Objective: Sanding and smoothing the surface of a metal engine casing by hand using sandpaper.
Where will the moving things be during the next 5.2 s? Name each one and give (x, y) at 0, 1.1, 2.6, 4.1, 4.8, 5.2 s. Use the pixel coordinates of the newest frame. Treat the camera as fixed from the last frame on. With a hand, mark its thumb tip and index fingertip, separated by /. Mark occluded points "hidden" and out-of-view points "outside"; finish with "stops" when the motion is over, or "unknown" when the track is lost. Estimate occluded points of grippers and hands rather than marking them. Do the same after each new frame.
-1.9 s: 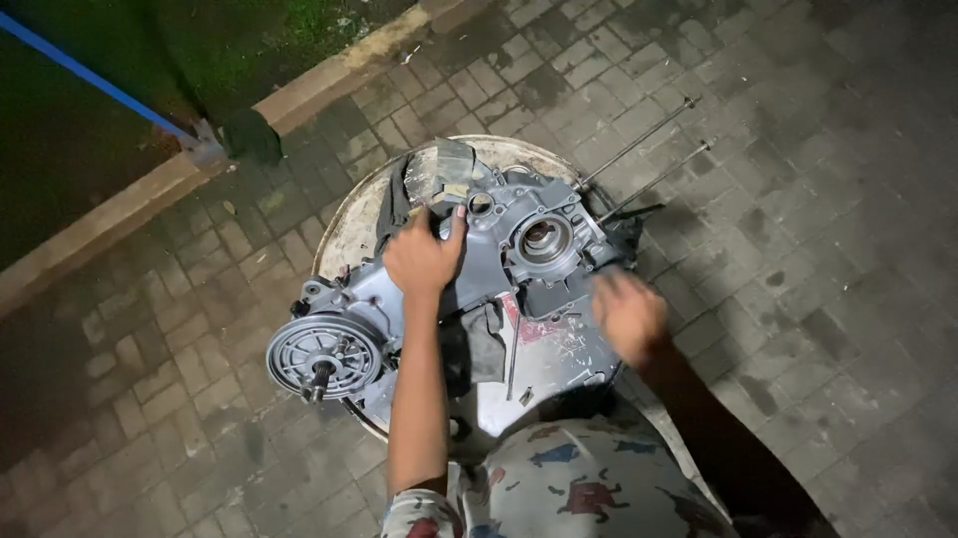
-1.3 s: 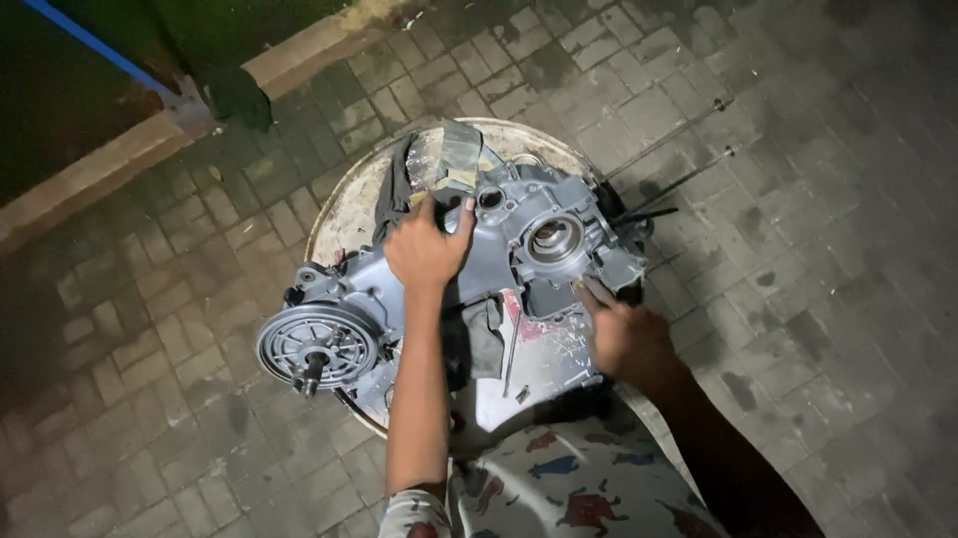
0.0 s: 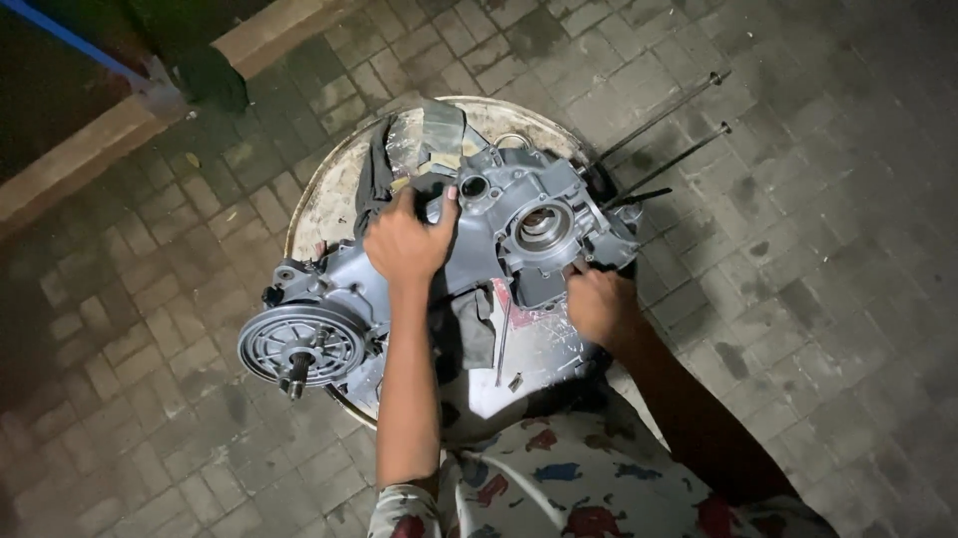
small folded piece of sandpaper: (573, 271) (581, 269) (579, 273) (574, 266) (585, 283) (600, 268)
right hand: (580, 294)/(580, 301) (588, 294)/(593, 308) (594, 313)/(598, 320) (579, 298)/(588, 312) (593, 320)/(598, 333) (621, 334)/(601, 285)

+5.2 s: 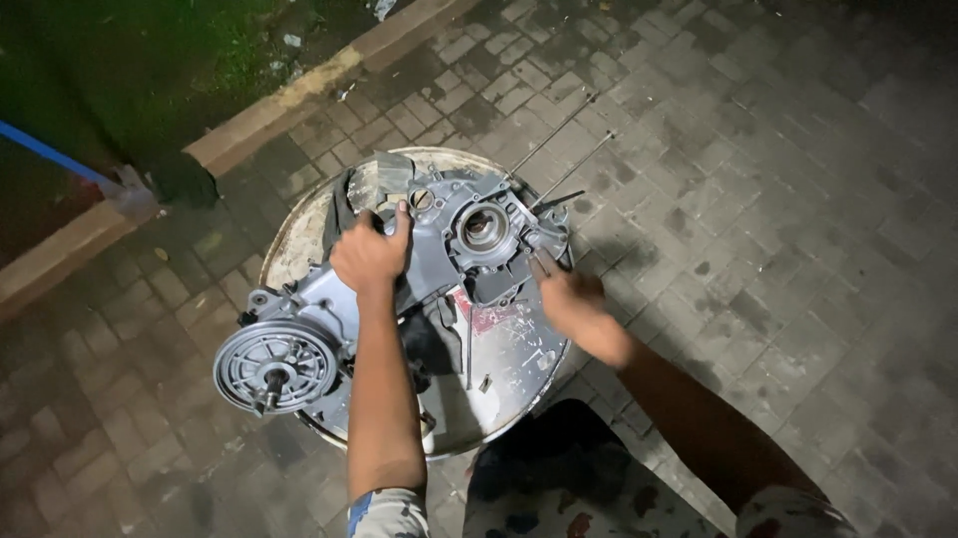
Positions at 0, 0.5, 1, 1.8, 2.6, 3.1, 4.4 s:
small folded piece of sandpaper: (534, 256) (532, 264) (546, 253) (542, 255) (550, 256) (544, 258) (523, 275)
right hand: (563, 308)/(539, 272) (535, 280)/(529, 270) (539, 291)/(550, 290) (552, 280)/(558, 289) (559, 272)/(569, 280) (547, 271)/(564, 281) (544, 311)/(549, 318)

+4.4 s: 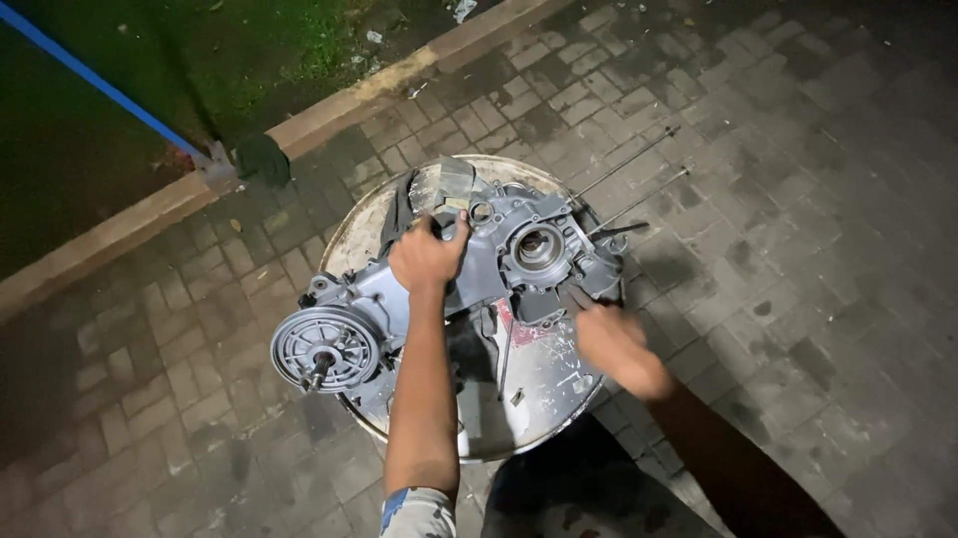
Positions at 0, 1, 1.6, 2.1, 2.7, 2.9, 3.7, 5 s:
grey metal engine casing: (463, 279) (461, 280) (464, 277) (462, 278) (467, 277) (468, 270) (468, 260) (461, 264)
small folded piece of sandpaper: (570, 294) (594, 277) (561, 279) (542, 281) (546, 269) (535, 254) (525, 232) (514, 250)
right hand: (586, 333)/(590, 341) (598, 296)/(615, 323) (562, 291)/(559, 290) (552, 296)/(534, 288) (548, 263)/(545, 257) (530, 255)/(528, 256) (528, 230)/(529, 236) (515, 257)/(515, 251)

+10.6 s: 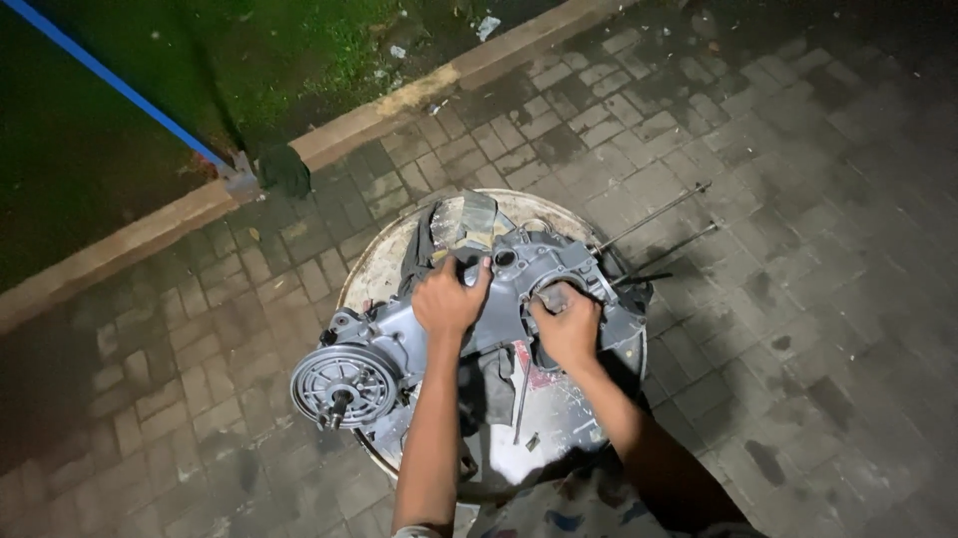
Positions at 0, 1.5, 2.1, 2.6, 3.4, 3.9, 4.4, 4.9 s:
grey metal engine casing: (481, 315) (481, 320) (480, 320) (480, 327) (488, 368) (490, 360) (477, 350) (479, 351)
small folded piece of sandpaper: (548, 300) (561, 290) (636, 291) (630, 281) (661, 344) (627, 343) (609, 335) (604, 321)
left hand: (492, 264)/(459, 274) (492, 265)/(460, 278) (495, 269)/(462, 282) (497, 287)/(458, 291) (525, 363)/(476, 347) (519, 345)/(474, 339) (513, 334)/(467, 327) (514, 332)/(468, 330)
right hand: (538, 303)/(544, 304) (548, 284)/(555, 285) (623, 277)/(637, 283) (612, 272)/(614, 260) (644, 349)/(684, 340) (620, 363)/(613, 358) (614, 378)/(601, 332) (636, 376)/(607, 332)

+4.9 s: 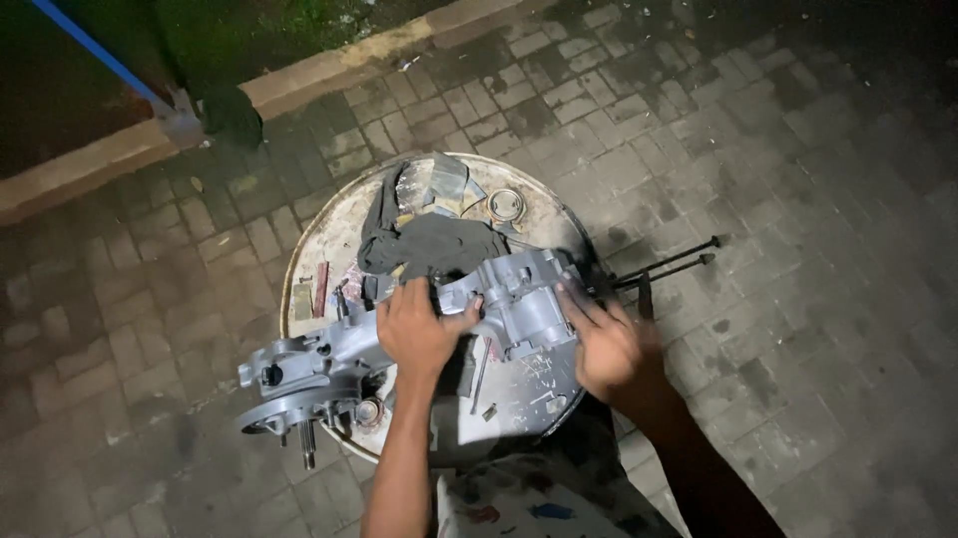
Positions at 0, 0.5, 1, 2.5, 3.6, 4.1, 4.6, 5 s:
small folded piece of sandpaper: (569, 296) (578, 316) (569, 293) (571, 300) (571, 305) (566, 288) (576, 324) (578, 317)
right hand: (595, 351)/(571, 306) (597, 370)/(568, 311) (590, 358)/(560, 295) (591, 353)/(565, 299) (587, 357)/(559, 301) (584, 337)/(559, 292) (581, 363)/(588, 281) (576, 366)/(576, 290)

